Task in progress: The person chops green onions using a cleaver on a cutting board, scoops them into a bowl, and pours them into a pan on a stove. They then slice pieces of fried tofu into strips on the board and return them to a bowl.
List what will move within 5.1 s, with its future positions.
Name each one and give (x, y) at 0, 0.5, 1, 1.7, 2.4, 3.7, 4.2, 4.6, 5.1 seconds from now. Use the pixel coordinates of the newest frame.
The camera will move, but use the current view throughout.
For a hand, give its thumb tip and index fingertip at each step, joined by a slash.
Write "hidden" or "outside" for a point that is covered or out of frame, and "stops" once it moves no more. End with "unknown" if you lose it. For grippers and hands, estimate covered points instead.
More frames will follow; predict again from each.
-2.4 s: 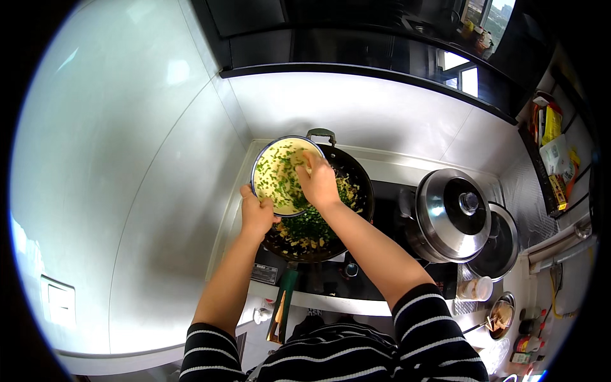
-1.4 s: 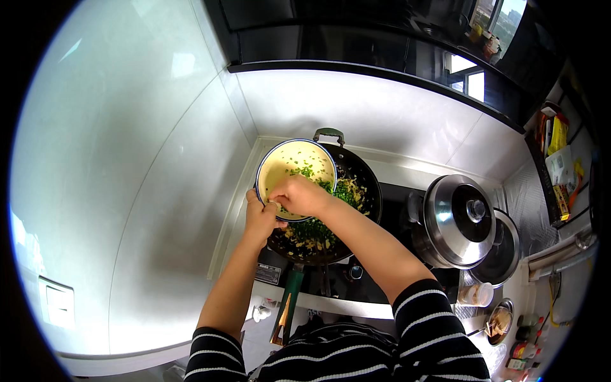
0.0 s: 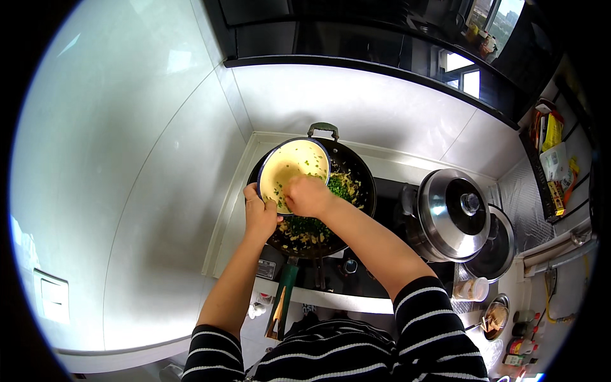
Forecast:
yellow enamel bowl with blue rim: (294, 175) (294, 172) (286, 169) (289, 167) (281, 172) (277, 168) (273, 174) (272, 174) (387, 226)
left hand: (271, 199)/(260, 186) (268, 197)/(257, 181) (265, 195)/(253, 180) (266, 196)/(255, 180) (260, 200)/(249, 184) (258, 197)/(244, 182) (263, 201)/(267, 191) (262, 200)/(266, 191) (351, 251)/(359, 242)
right hand: (290, 192)/(291, 189) (292, 194)/(295, 192) (304, 192)/(303, 190) (291, 191)/(295, 189) (294, 197)/(293, 193) (322, 215)/(309, 205) (324, 207)/(322, 180) (322, 215)/(318, 191) (410, 277)/(423, 267)

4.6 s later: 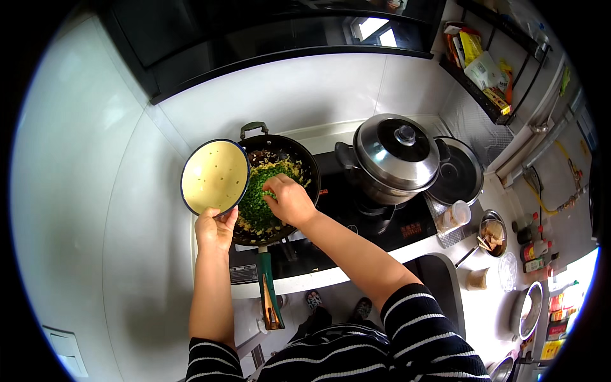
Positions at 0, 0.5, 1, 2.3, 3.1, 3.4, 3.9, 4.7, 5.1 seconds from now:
yellow enamel bowl with blue rim: (216, 178) (327, 178) (506, 308) (493, 305) stops
wire mesh strainer: (492, 233) (492, 233) (492, 233) (492, 233) (494, 223) (494, 222) (494, 221) (493, 220) (492, 232)
stack of fried tofu slices: (494, 235) (494, 235) (494, 235) (494, 235) (486, 236) (486, 234) (487, 234) (509, 232) (516, 288)
left hand: (217, 205)/(218, 197) (306, 216)/(312, 205) (489, 319)/(489, 321) (502, 276)/(502, 268) (488, 225)/(489, 223) (487, 223)/(488, 221) (488, 223)/(489, 221) (487, 223)/(488, 221) (485, 241)/(487, 236)
right hand: (273, 198)/(261, 178) (373, 217)/(380, 203) (508, 333)/(518, 327) (499, 280)/(499, 280) (483, 241)/(486, 230) (483, 240)/(485, 230) (485, 238)/(487, 227) (511, 236)/(512, 227) (517, 291)/(516, 284)

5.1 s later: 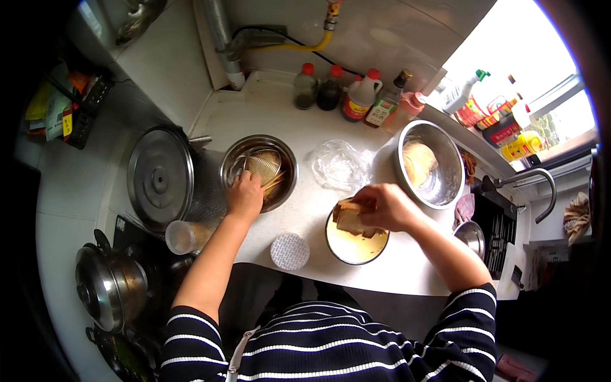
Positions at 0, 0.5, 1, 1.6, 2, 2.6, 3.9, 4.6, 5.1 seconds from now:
yellow enamel bowl with blue rim: (357, 235) (357, 235) (346, 226) (449, 275) (490, 308) (513, 257) (517, 232) stops
stack of fried tofu slices: (355, 220) (354, 228) (358, 229) (464, 282) (499, 313) (520, 261) (515, 235) stops
fried tofu slice: hidden hidden hidden hidden hidden hidden (530, 241) (513, 267) (513, 267)
left hand: (261, 187)/(256, 183) (353, 236)/(349, 230) (335, 250)/(323, 249) (435, 293)/(431, 284) (485, 313)/(482, 308) (512, 259)/(509, 255) (534, 245)/(535, 245) (514, 273)/(517, 270) (500, 281)/(502, 279)
right hand: (363, 218)/(356, 201) (364, 227)/(362, 217) (376, 240)/(377, 236) (467, 306)/(475, 301) (498, 325)/(504, 321) (522, 279)/(526, 275) (516, 283)/(518, 277) (517, 287)/(519, 281) (513, 286)/(514, 283)

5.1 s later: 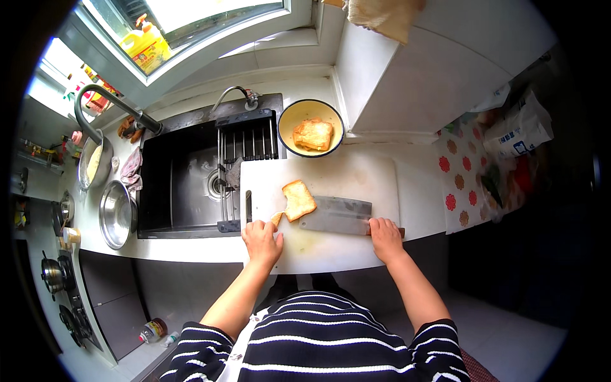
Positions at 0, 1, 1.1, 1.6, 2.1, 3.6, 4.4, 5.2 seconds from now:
fried tofu slice: (299, 201) (298, 198) (300, 195) (319, 223) (319, 219) (317, 222) (315, 224) (313, 228)
cleaver with wooden handle: (340, 216) (340, 208) (341, 207) (340, 209) (320, 217) (304, 212) (300, 216) (306, 224)
left hand: (280, 235)/(273, 230) (292, 202)/(274, 192) (306, 197)/(283, 187) (325, 233)/(311, 211) (326, 231)/(318, 216) (321, 238)/(316, 222) (319, 242)/(315, 225) (310, 243)/(301, 229)
right hand: (375, 233)/(373, 226) (368, 233)/(373, 220) (369, 231)/(375, 219) (368, 231)/(372, 228) (351, 239)/(352, 234) (340, 234)/(340, 232) (336, 236)/(337, 232) (342, 244)/(342, 241)

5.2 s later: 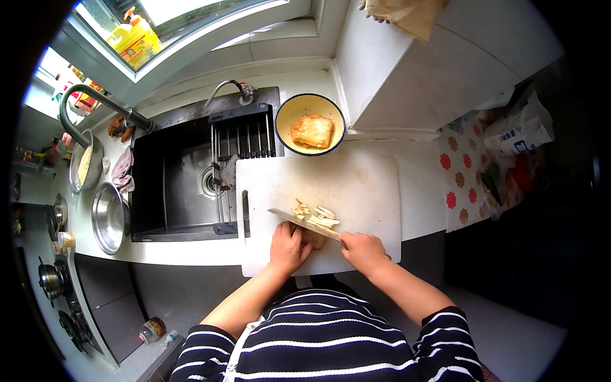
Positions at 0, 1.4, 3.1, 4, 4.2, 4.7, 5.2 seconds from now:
fried tofu slice: hidden (319, 124) (305, 243) (308, 242) (310, 244) (311, 235) (312, 237)
cleaver with wooden handle: (305, 224) (345, 198) (310, 229) (299, 224) (301, 226) (296, 225) (304, 230)
left hand: (309, 243)/(300, 229) (317, 135)/(319, 126) (311, 264)/(293, 234) (315, 258)/(295, 230) (315, 257)/(301, 232) (316, 254)/(308, 236) (314, 254)/(305, 236)
right hand: (343, 244)/(343, 241) (361, 236)/(363, 235) (351, 251)/(351, 247) (339, 246)/(340, 242) (343, 247)/(343, 243) (336, 244)/(336, 241) (345, 251)/(346, 248)

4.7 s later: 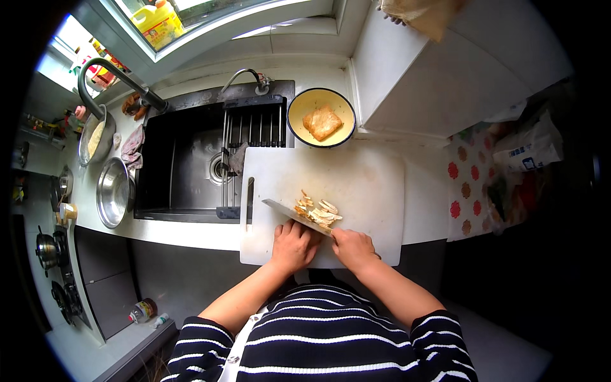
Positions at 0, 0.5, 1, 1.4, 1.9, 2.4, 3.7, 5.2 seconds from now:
fried tofu slice: (313, 228) (313, 230) (302, 235) stops
cleaver with wooden handle: (299, 217) (307, 222) (301, 221) (303, 217) (299, 219) (301, 224) (298, 225) (292, 228)
left hand: (315, 247)/(310, 228) (314, 247)/(307, 229) (293, 244)/(281, 236) (285, 246)/(276, 241) (284, 245)/(280, 240) (293, 250)/(291, 249) (294, 252)/(294, 251) (289, 249)/(288, 249)
right hand: (336, 240)/(337, 237) (345, 247)/(346, 244) (344, 246)/(344, 244) (343, 242)/(342, 239) (336, 243)/(336, 239) (340, 249)/(340, 246) (337, 251)/(337, 249) (330, 253)/(330, 250)

